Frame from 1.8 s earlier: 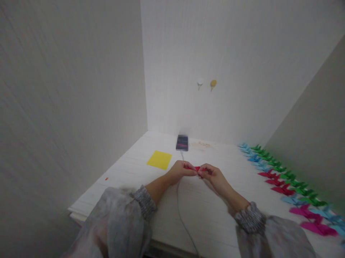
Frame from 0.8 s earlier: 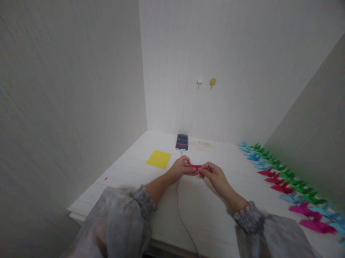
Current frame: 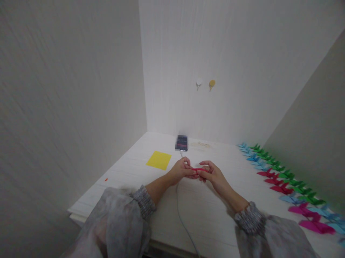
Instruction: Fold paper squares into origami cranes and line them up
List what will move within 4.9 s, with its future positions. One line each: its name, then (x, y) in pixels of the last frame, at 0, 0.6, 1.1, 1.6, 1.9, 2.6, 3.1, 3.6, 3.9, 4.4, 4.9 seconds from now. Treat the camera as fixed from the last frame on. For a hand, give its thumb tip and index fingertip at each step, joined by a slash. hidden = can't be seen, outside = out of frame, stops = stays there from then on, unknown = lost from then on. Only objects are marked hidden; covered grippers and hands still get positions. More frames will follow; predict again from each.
left hand: (197, 172)/(190, 165) (197, 172)/(193, 168) (197, 171)/(193, 166) (197, 172)/(191, 164) (196, 170)/(190, 163) (198, 172)/(196, 169) (197, 170)/(195, 167) stops
right hand: (199, 171)/(201, 166) (199, 171)/(198, 169) (199, 168)/(197, 171) (198, 170)/(199, 175) (199, 167)/(198, 172) (199, 168)/(204, 160) (198, 169)/(199, 168) (199, 168)/(202, 164) (199, 169)/(201, 165) (200, 169)/(199, 166) (199, 170)/(199, 168)

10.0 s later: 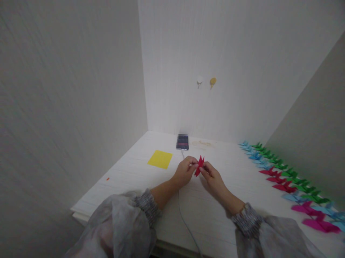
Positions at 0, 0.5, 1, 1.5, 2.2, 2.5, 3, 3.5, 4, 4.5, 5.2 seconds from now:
red origami paper: (200, 166) (200, 166) (200, 168) (201, 169) (200, 170) (198, 169) (198, 168) (196, 168) (198, 173) (199, 177) (199, 178)
left hand: (197, 165)/(199, 165) (197, 164)/(198, 164) (199, 167)/(198, 162) (201, 168)/(199, 166) (199, 169)/(198, 170) (198, 168)/(199, 170) (198, 164)/(198, 169) (199, 165)/(199, 169) (202, 172)/(201, 175) (204, 174)/(201, 178) (204, 173)/(201, 178)

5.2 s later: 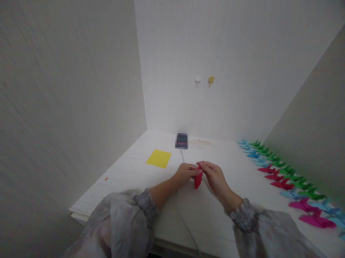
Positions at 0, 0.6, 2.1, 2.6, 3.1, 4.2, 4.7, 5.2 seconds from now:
red origami paper: (198, 176) (197, 167) (200, 169) (200, 168) (200, 168) (198, 171) (196, 174) (196, 174)
left hand: (203, 171)/(201, 177) (198, 164)/(196, 164) (199, 169)/(199, 162) (199, 167)/(198, 165) (200, 168)/(198, 167) (199, 165)/(196, 159) (199, 165)/(196, 165) (198, 164)/(192, 168)
right hand: (201, 163)/(198, 165) (199, 166)/(199, 165) (203, 169)/(200, 164) (201, 169)/(202, 167) (201, 167)/(201, 168) (199, 167)/(202, 163) (197, 170)/(200, 163) (195, 171)/(196, 172)

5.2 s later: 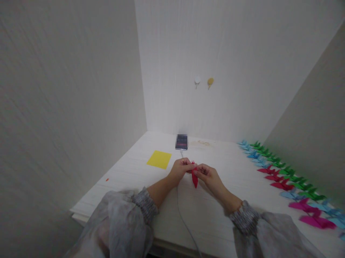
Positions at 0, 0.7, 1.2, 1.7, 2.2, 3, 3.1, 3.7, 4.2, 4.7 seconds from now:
red origami paper: (195, 174) (192, 174) (202, 165) (191, 164) (196, 166) (197, 163) (197, 164) (194, 166) stops
left hand: (197, 165)/(191, 168) (193, 161)/(190, 168) (195, 160)/(196, 169) (192, 160)/(192, 166) (196, 166)/(194, 164) (199, 166)/(195, 166) (199, 167)/(194, 165) (198, 165)/(192, 168) (194, 162)/(192, 167) (190, 156)/(193, 167)
right hand: (194, 171)/(195, 172) (191, 174)/(196, 175) (200, 166)/(199, 168) (195, 173)/(189, 168) (200, 170)/(195, 169) (201, 166)/(203, 162) (200, 166)/(204, 163) (196, 171)/(200, 165) stops

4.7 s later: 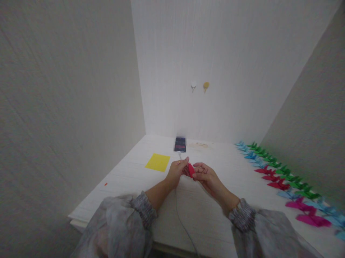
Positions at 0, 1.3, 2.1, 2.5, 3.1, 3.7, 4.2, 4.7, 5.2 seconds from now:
red origami paper: (191, 171) (194, 167) (194, 166) (195, 167) (194, 168) (195, 176) (197, 176) (196, 172) (197, 171)
left hand: (188, 159)/(191, 169) (195, 169)/(192, 165) (195, 166)/(193, 166) (196, 168)/(194, 167) (196, 168)/(195, 169) (199, 174)/(197, 175) (199, 179)/(198, 177) (198, 174)/(193, 175) (201, 180)/(198, 169)
right hand: (194, 175)/(195, 167) (195, 169)/(195, 172) (194, 170)/(195, 172) (196, 169)/(196, 173) (196, 171)/(197, 174) (197, 170)/(197, 170) (198, 167)/(199, 174) (198, 170)/(198, 162) (200, 168)/(200, 163)

